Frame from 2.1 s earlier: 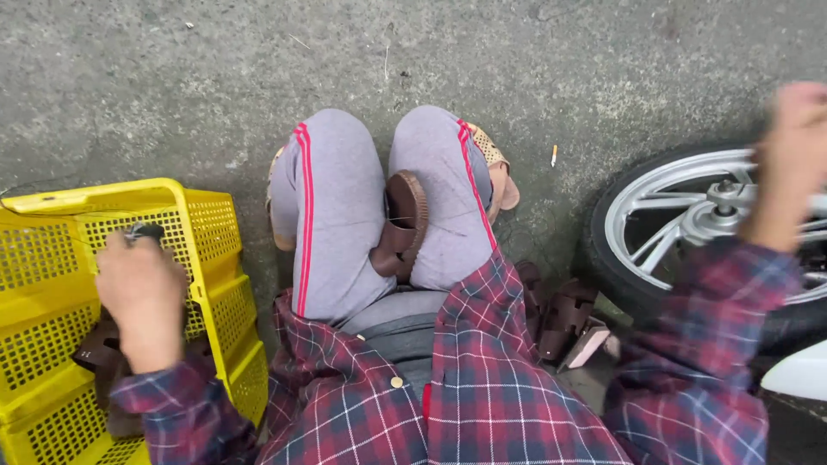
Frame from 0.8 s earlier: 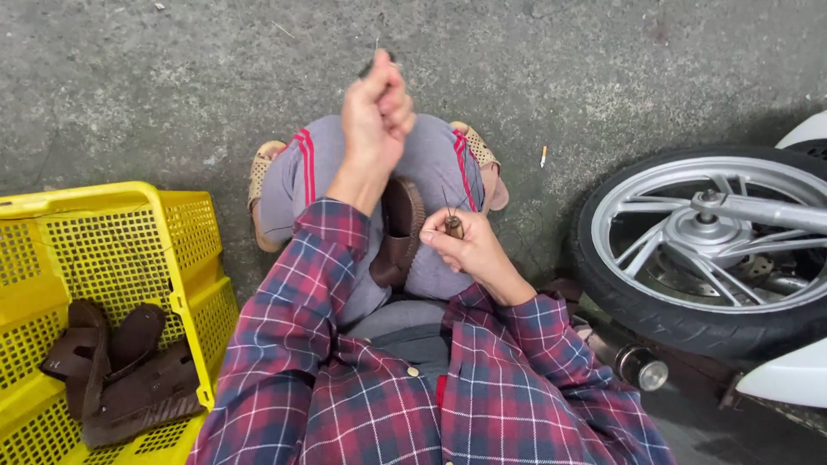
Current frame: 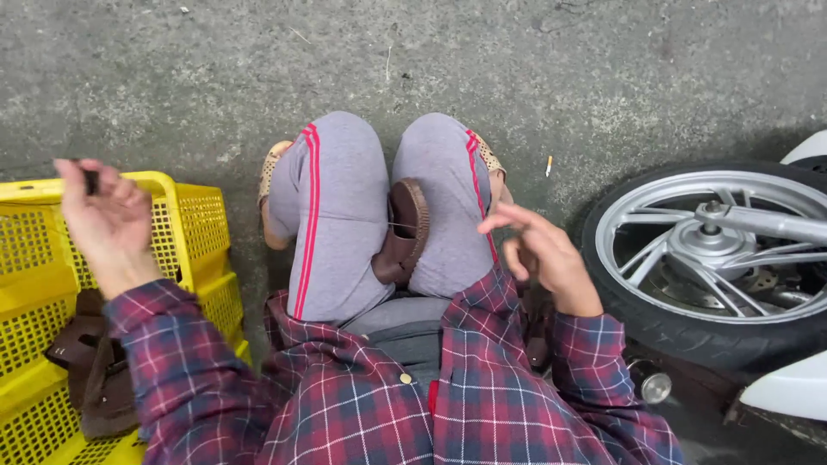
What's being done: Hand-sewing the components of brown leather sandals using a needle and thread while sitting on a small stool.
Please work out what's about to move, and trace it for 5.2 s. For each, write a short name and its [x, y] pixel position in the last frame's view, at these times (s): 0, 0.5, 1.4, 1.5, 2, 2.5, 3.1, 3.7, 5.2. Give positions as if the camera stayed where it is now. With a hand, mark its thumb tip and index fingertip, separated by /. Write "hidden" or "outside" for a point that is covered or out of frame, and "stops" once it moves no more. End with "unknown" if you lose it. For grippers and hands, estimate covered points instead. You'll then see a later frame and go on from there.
brown leather sandal: [403, 232] [403, 232] [408, 233] [405, 234] [403, 235] [409, 230] [414, 227] [421, 233] [411, 232]
wooden-handled sewing awl: [523, 249] [474, 237] [476, 238] [473, 235] [460, 230] [459, 230] [464, 231] [507, 262] hidden
black sewing thread: [349, 221] [399, 228] [289, 207] [288, 206] [294, 209] [306, 212] [311, 229] [319, 227] [315, 219]
left hand: [79, 164]/[101, 170] [384, 206]/[383, 186] [435, 203]/[420, 186] [436, 205]/[420, 188] [434, 204]/[407, 186] [409, 245]/[398, 247] [415, 231]/[409, 232] [410, 223]/[400, 231] [399, 233]/[403, 246]
right hand: [523, 234]/[494, 208] [457, 250]/[435, 228] [475, 244]/[440, 219] [471, 243]/[438, 221] [452, 237]/[434, 219] [448, 235]/[434, 223] [456, 237]/[435, 220] [488, 269]/[470, 238] [474, 243]/[459, 232]

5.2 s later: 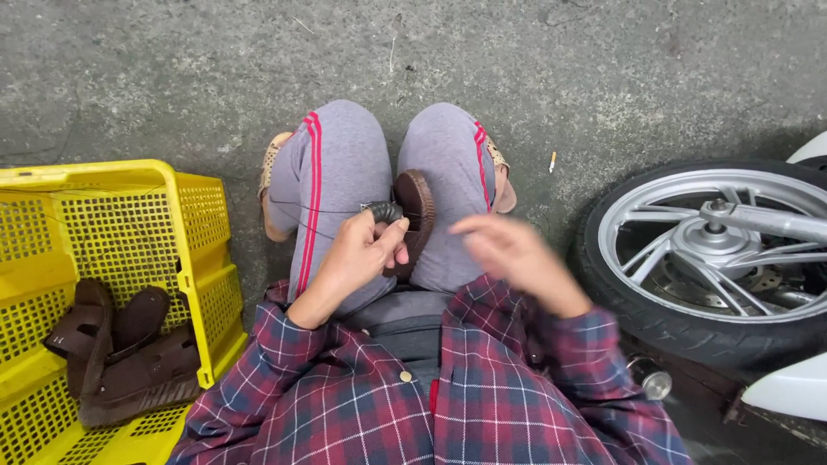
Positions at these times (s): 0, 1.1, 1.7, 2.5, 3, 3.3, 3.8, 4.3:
wooden-handled sewing awl: hidden [462, 229] [496, 216] [477, 225] [482, 224] [473, 222] stops
black sewing thread: [314, 209] [288, 197] [448, 222] [403, 215] [299, 192] [296, 191] [307, 199] [312, 208]
left hand: [400, 224]/[404, 237] [376, 121]/[389, 158] [433, 228]/[424, 253] [401, 200]/[394, 178] [435, 196]/[401, 186] [431, 198]/[406, 183] [413, 234]/[396, 238] [413, 217]/[405, 220]
right hand: [476, 233]/[460, 222] [437, 238]/[436, 234] [469, 223]/[460, 214] [466, 231]/[431, 212] [484, 235]/[447, 207] [464, 230]/[440, 212] [457, 225]/[437, 209] [467, 224]/[438, 207]

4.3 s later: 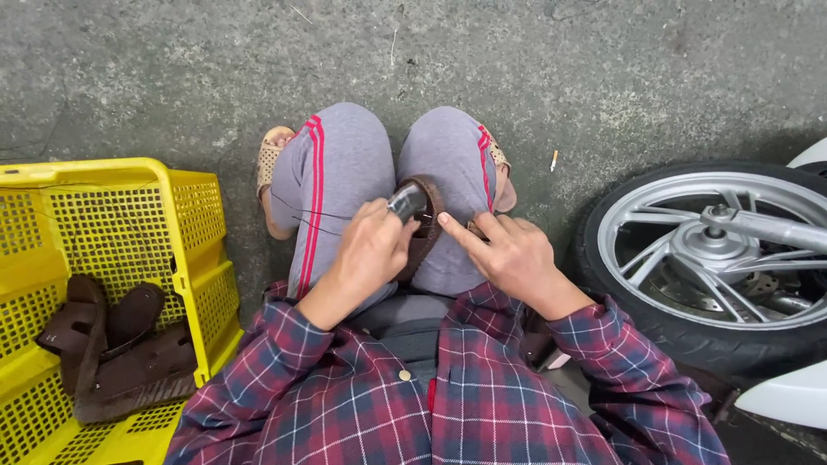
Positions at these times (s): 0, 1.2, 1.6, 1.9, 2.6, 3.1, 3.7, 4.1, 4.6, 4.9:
brown leather sandal: [419, 226] [422, 225] [418, 228] [418, 230] [414, 232] [415, 243] [415, 243] [415, 243] [415, 243] [418, 252]
wooden-handled sewing awl: [474, 229] [477, 268] [467, 260] [468, 250] [471, 224] [468, 228] [506, 247] [501, 248] stops
black sewing thread: [313, 214] [326, 216] [319, 213] [317, 212] [308, 211] [431, 234] [452, 256] [327, 237] [386, 247] [421, 243]
left hand: [416, 224]/[407, 227] [430, 243]/[414, 241] [412, 239]/[408, 253] [407, 236]/[412, 247] [421, 236]/[397, 237] [394, 45]/[396, 94] [407, 261]/[411, 281] [46, 217]/[81, 220] [371, 229]/[359, 221] [436, 232]/[440, 210]
right hand: [471, 234]/[442, 216] [443, 266]/[445, 262] [458, 267]/[451, 250] [494, 247]/[476, 232] [450, 229]/[453, 215] [439, 242]/[441, 243] [474, 260]/[468, 252] [529, 226]/[512, 193] [482, 262]/[456, 239] [481, 266]/[453, 243]

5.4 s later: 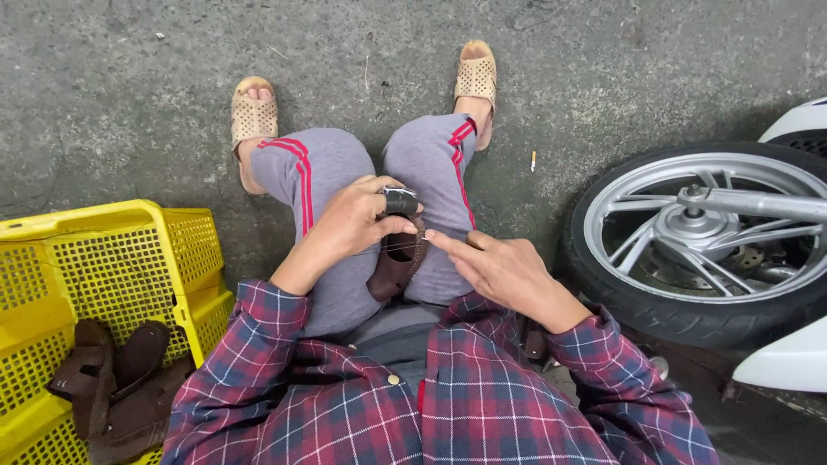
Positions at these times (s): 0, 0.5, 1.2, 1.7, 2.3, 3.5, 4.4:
wooden-handled sewing awl: [472, 243] [477, 248] [463, 238] [457, 239] [455, 242] [464, 277] hidden
black sewing thread: [401, 244] [407, 243] [407, 246] [307, 256] [307, 260] [318, 248] [296, 249]
left hand: [417, 231]/[408, 211] [424, 233]/[402, 218] [426, 224]/[400, 206] [396, 264]/[379, 265] [402, 251]/[403, 249] [405, 261]/[396, 259] [376, 242]/[377, 222]
right hand: [457, 257]/[425, 235] [473, 262]/[436, 239] [453, 249]/[431, 236] [450, 248]/[425, 237] [456, 243]/[425, 236] [431, 275]/[429, 272] [684, 85]/[660, 74]

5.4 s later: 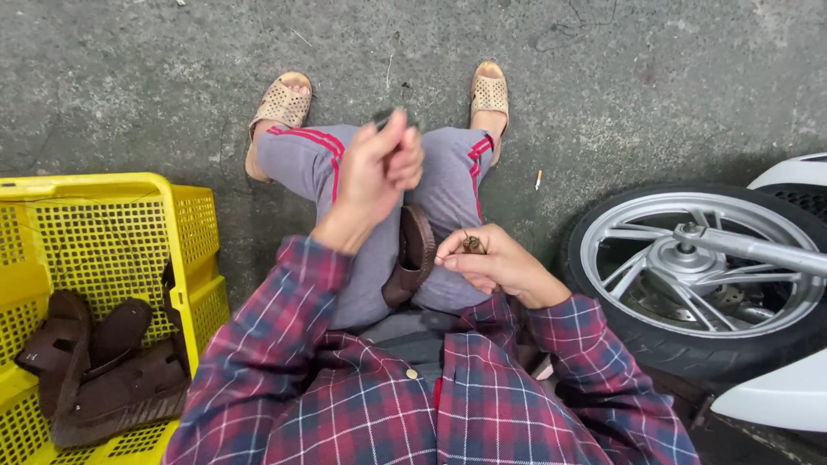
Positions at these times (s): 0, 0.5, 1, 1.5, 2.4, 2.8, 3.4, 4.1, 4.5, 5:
brown leather sandal: [411, 256] [411, 256] [411, 256] [420, 255] [424, 248] [425, 249] [422, 254] [430, 256] [422, 251] [419, 253]
wooden-handled sewing awl: [472, 244] [480, 241] [485, 250] [494, 250] [478, 230] [485, 237] [484, 241] [559, 258] [498, 261] [472, 273]
black sewing thread: [429, 261] [436, 254] [345, 228] [331, 227] [337, 224] [334, 232] [330, 248] [470, 248] [337, 243] [330, 244]
left hand: [399, 113]/[404, 153] [415, 190]/[410, 225] [213, 177]/[186, 191] [436, 266]/[427, 212] [446, 252]/[430, 207] [422, 265]/[399, 269] [426, 248]/[427, 244] [428, 237]/[426, 236] [417, 262]/[412, 258] [415, 258]/[413, 273]
right hand: [446, 265]/[439, 261] [452, 258]/[447, 253] [467, 268]/[446, 239] [485, 260]/[448, 241] [472, 243]/[448, 231] [472, 251]/[456, 241] [471, 253]/[452, 240] [548, 271]/[507, 249] [467, 265]/[465, 258] [463, 282]/[459, 269]

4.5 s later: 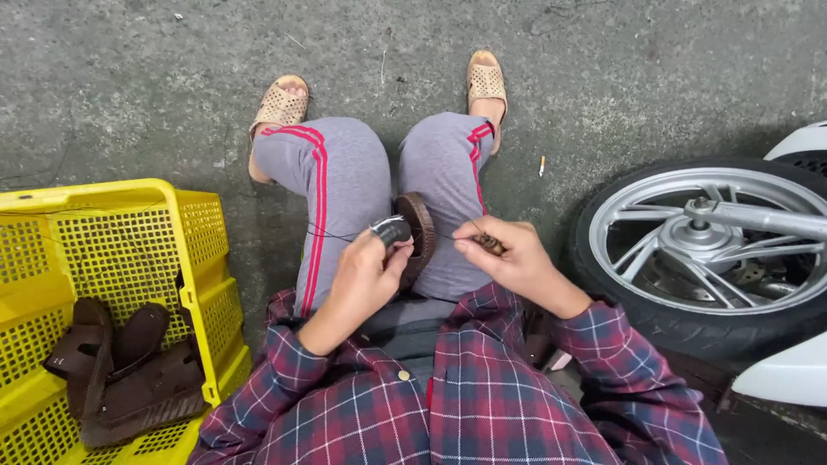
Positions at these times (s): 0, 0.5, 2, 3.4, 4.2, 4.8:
brown leather sandal: [415, 239] [412, 241] [415, 241] [432, 248] [424, 235] [401, 233]
wooden-handled sewing awl: [488, 243] [464, 256] [534, 193] [493, 231] [459, 233] [459, 228]
black sewing thread: [328, 234] [323, 235] [318, 260] hidden hidden hidden
left hand: [410, 249]/[405, 246] [408, 246]/[407, 261] [416, 241]/[397, 246] [391, 238]/[374, 257] [347, 256]/[321, 277] [346, 297]/[317, 310]
right hand: [458, 249]/[455, 242] [455, 266]/[451, 254] [528, 161]/[526, 135] [480, 241]/[469, 217] [441, 243]/[439, 214] [432, 250]/[417, 211]

